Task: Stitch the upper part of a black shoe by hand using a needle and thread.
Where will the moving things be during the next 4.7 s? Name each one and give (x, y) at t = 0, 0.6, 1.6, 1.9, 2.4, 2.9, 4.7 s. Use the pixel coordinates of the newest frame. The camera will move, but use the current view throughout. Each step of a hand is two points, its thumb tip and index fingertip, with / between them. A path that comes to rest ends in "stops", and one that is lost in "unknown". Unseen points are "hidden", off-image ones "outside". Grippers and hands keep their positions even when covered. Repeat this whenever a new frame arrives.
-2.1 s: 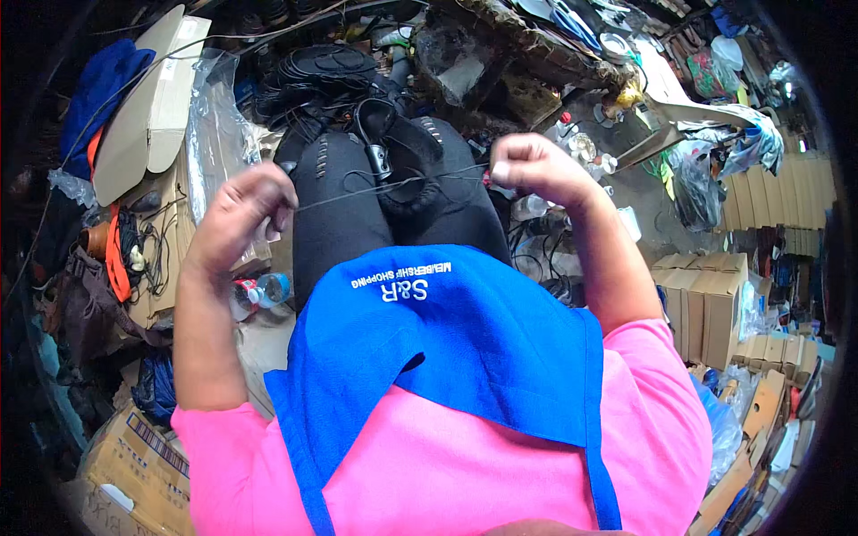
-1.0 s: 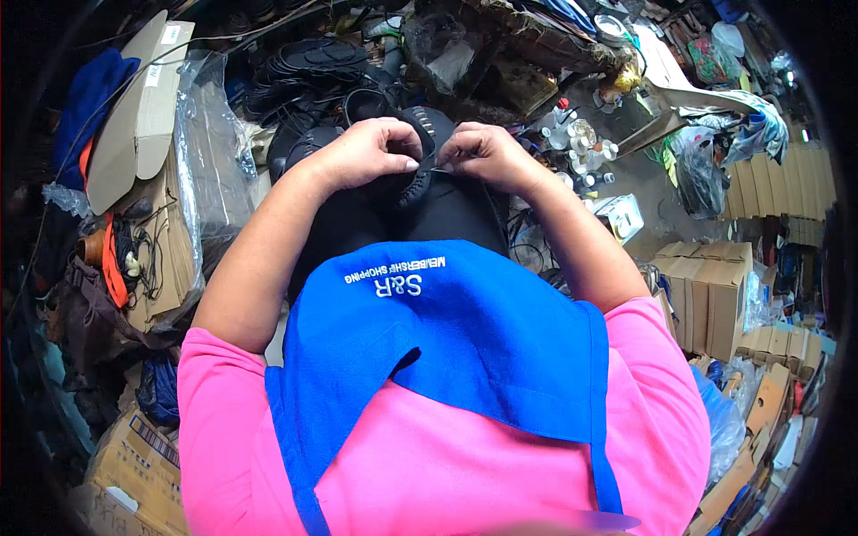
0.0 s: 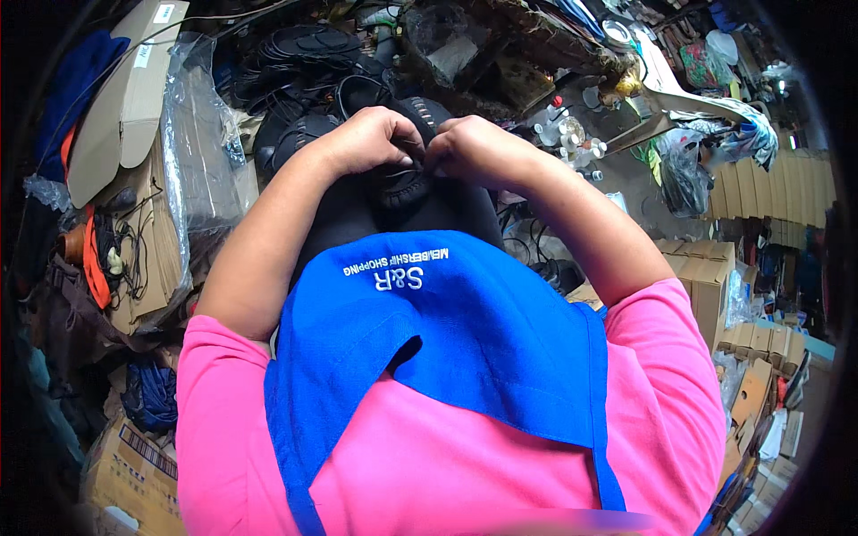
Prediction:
black leather shoe: (394, 145) (387, 138) (387, 138) (387, 138) (390, 137) (383, 131) hidden
black thread with needles: (421, 166) (413, 168) (416, 166) (416, 160) (430, 166) (453, 175) (438, 161)
left hand: (404, 169)/(418, 152) (360, 204)/(356, 187) (290, 70)/(284, 108) (310, 126)/(303, 122) (403, 215)/(404, 188) (398, 199)/(393, 176) unknown
right hand: (444, 172)/(433, 169) (502, 143)/(495, 152) (511, 211)/(516, 228) (556, 149)/(543, 140) (447, 178)/(460, 172) (517, 166)/(528, 172) (462, 156)/(445, 155)

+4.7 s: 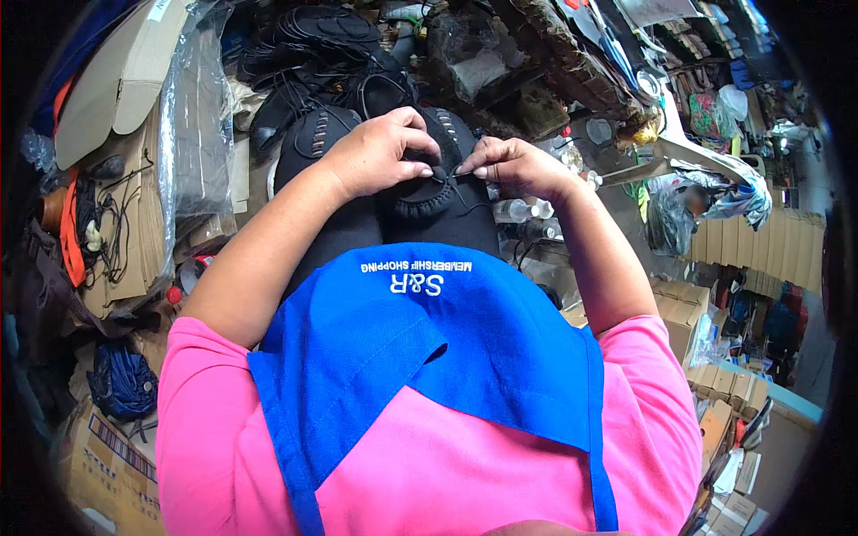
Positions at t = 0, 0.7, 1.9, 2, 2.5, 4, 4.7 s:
black leather shoe: hidden (417, 156) (415, 149) (414, 150) (415, 149) (413, 147) (417, 138)
black thread with needles: (452, 180) (449, 176) (430, 181) (430, 178) (430, 179) (439, 175) (465, 167)
right hand: (477, 179)/(460, 175) (474, 178)/(457, 172) (466, 208)/(448, 186) (467, 196)/(450, 180) (469, 186)/(450, 178) (467, 178)/(469, 176) (500, 147)/(503, 133)

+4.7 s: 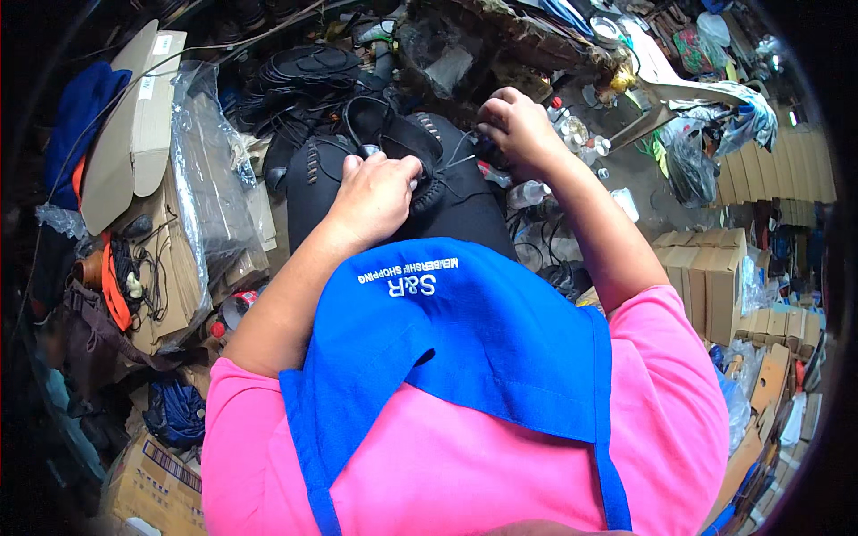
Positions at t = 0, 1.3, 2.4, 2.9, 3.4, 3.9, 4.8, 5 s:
black thread with needles: (453, 159) (429, 176) (433, 170) (426, 177) (424, 177) (425, 176) (392, 171) (396, 171)
left hand: (409, 182)/(409, 177) (386, 208)/(380, 212) (422, 174)/(424, 166) (416, 183)/(427, 174) (412, 179)/(422, 163) (375, 222)/(370, 202) (229, 142)/(244, 158) (285, 115)/(281, 121)
right hand: (479, 131)/(479, 118) (455, 159)/(466, 167) (458, 168)/(447, 161) (460, 185)/(444, 174) (451, 182)/(439, 176) (498, 156)/(483, 163) (561, 152)/(547, 147) (491, 140)/(478, 103)

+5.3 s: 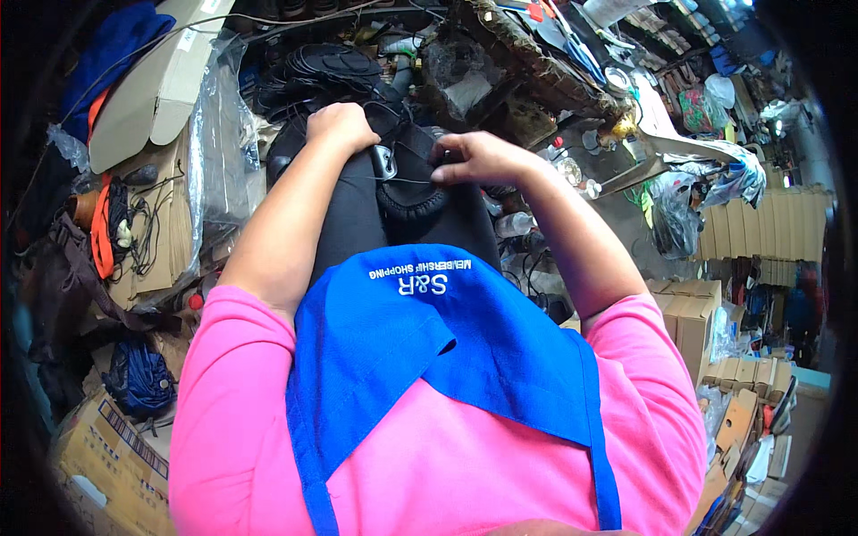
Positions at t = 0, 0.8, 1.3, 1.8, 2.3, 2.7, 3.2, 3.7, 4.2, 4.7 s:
black leather shoe: (405, 163) (390, 176) (426, 176) (464, 162) (425, 146) (428, 144) (414, 141) (416, 146) (404, 149) (412, 146)
black thread with needles: (402, 180) (384, 201) (424, 205) (462, 199) (426, 188) (422, 188) (406, 185) (410, 184) (405, 182) (424, 188)
left hand: (375, 138)/(351, 127) (365, 142)/(328, 129) (378, 150)/(361, 138) (412, 128)/(397, 117) (354, 159)/(366, 137) unknown
right hand: (437, 183)/(436, 159) (413, 209)/(425, 197) (452, 210)/(464, 203) (483, 199)/(483, 213) (442, 187)/(454, 192) (444, 186)/(452, 189) (433, 180)/(444, 183) (436, 177)/(443, 179) (432, 171)/(440, 172) (442, 178)/(453, 186)

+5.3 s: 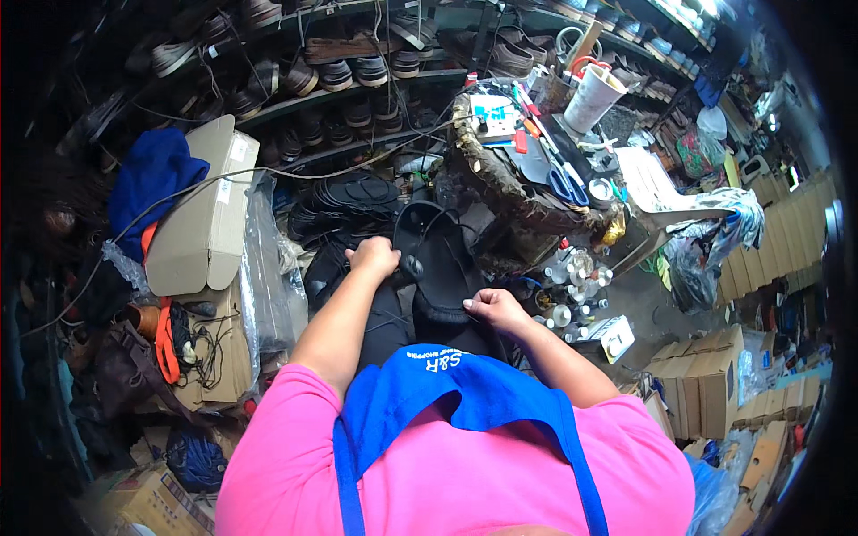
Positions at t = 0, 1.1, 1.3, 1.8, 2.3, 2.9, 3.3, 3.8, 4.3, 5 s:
black leather shoe: (437, 261) (439, 274) (437, 280) (427, 281) (428, 283) (434, 289) (433, 289) (434, 289) (434, 289) (426, 289)
black thread with needles: (442, 307) (430, 305) (431, 312) (441, 311) (463, 319) (467, 314) (468, 316) (467, 315) (462, 313) (427, 319)
left hand: (396, 259)/(384, 257) (418, 262)/(419, 257) (336, 218)/(340, 224) (415, 311)/(406, 296) (442, 336)/(431, 323) (438, 304)/(456, 296) (441, 308)/(457, 297) (442, 309)/(452, 299) (444, 309)/(451, 298) (389, 314)/(392, 311)
right hand: (460, 305)/(471, 316) (450, 306)/(463, 312) (451, 306)/(466, 311) (457, 310)/(471, 299) (475, 323)/(491, 321) (485, 314)/(477, 307) (486, 314)/(480, 307) (483, 316)/(479, 311) (479, 312)/(471, 307) (473, 321)/(464, 312)

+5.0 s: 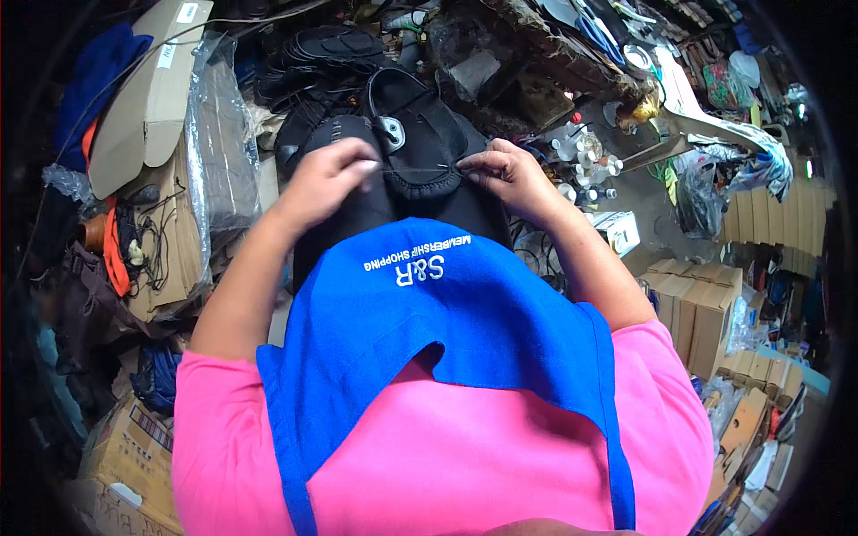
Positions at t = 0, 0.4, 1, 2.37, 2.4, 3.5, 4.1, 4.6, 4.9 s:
black leather shoe: (416, 135) (412, 140) (399, 143) (405, 153) (404, 151) (428, 146) stops
black thread with needles: (416, 170) (354, 167) (417, 172) (437, 188) (438, 187) (439, 179) (469, 181) (468, 180) (481, 168)
left hand: (366, 163)/(371, 159) (51, 230)/(69, 165) (187, 146)/(185, 128) (403, 191)/(416, 183) (402, 193)/(416, 184) (415, 182)/(411, 169) (425, 178)/(423, 172) stops
right hand: (474, 178)/(463, 166) (470, 185)/(452, 169) (469, 197)/(443, 174) (469, 197)/(441, 183) (467, 199)/(441, 184) (460, 183)/(466, 179) (499, 188)/(499, 188) (488, 198)/(494, 188) (514, 153)/(520, 144)

